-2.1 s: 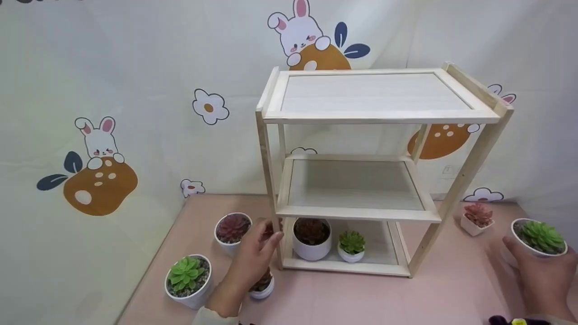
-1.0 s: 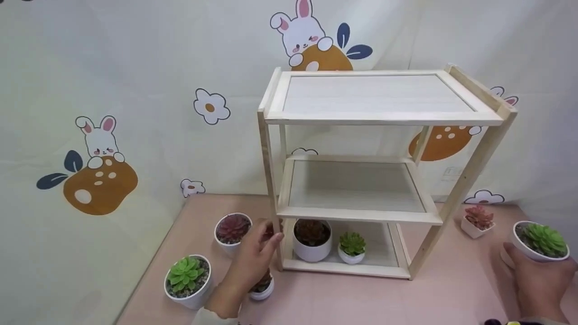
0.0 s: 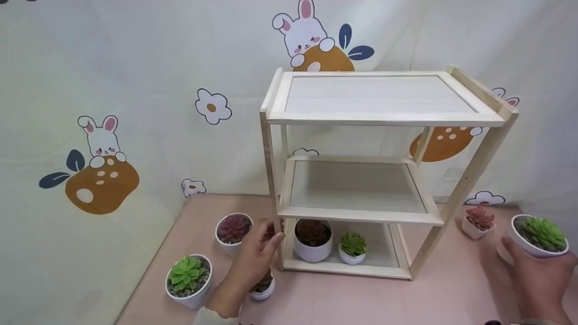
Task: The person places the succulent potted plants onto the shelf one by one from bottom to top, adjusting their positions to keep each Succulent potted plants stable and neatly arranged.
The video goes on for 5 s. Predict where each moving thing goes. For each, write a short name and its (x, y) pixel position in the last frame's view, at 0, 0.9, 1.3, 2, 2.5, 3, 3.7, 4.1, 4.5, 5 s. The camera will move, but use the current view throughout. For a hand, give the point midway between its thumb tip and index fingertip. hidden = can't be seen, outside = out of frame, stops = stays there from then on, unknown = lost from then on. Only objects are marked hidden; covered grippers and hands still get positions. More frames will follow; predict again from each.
green succulent in round white pot: (538, 239) (525, 231) (517, 234) (487, 238) (477, 246) (477, 252) (433, 269) (404, 267) (391, 263) (389, 261)
right hand: (527, 240) (513, 235) (504, 236) (472, 240) (467, 248) (468, 256) (429, 270) (399, 271) (386, 267) (385, 267)

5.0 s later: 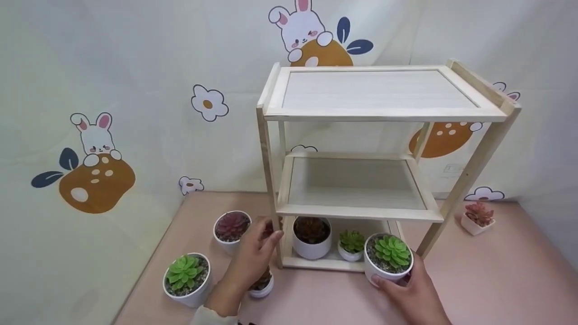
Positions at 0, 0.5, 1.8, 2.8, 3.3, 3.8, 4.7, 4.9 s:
green succulent in round white pot: (388, 258) (388, 253) (385, 244) (384, 240) stops
right hand: (384, 264) (387, 258) (385, 270) (386, 268) (386, 268) (389, 269) (442, 239) (457, 223)

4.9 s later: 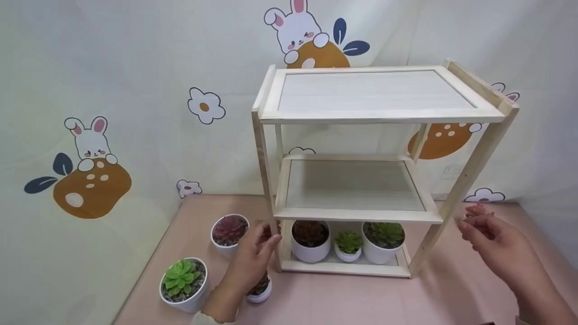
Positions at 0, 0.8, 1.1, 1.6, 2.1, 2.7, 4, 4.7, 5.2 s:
right hand: (457, 225) (490, 208) (485, 210) (487, 216) (480, 220) (476, 222) (475, 224) (474, 223) (473, 219)

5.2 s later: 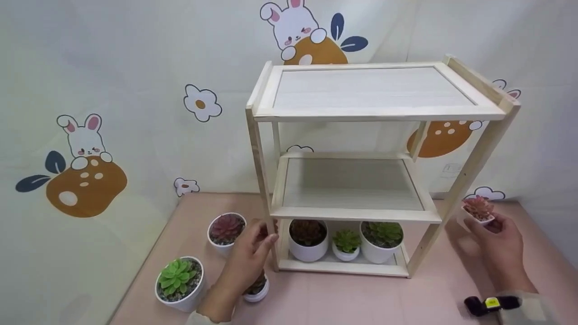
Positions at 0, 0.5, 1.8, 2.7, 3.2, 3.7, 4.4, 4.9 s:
pink succulent in square white pot: (478, 212) (478, 203) (483, 198) (487, 220) (463, 226) (410, 223) (354, 213) (330, 208)
right hand: (473, 218) (471, 211) (480, 208) (485, 226) (461, 232) (409, 227) (355, 219) (332, 215)

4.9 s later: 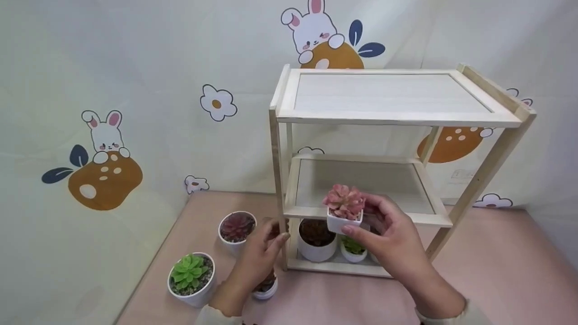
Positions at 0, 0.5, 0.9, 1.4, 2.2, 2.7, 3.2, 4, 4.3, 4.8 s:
pink succulent in square white pot: (344, 209) (324, 201) (308, 201) (306, 197) (306, 188) (306, 184) stops
right hand: (346, 215) (325, 207) (311, 205) (310, 205) (310, 200) (311, 199) (312, 203) (329, 216) (359, 232) (417, 241)

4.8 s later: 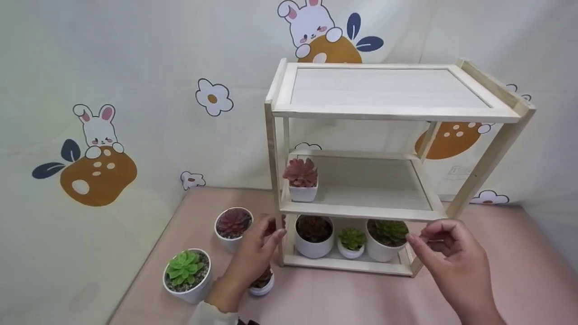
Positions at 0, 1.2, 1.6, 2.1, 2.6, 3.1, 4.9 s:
left hand: (282, 228) (282, 228) (282, 228) (283, 227) (246, 217) (226, 246) (218, 297)
right hand: (414, 238) (428, 237) stops

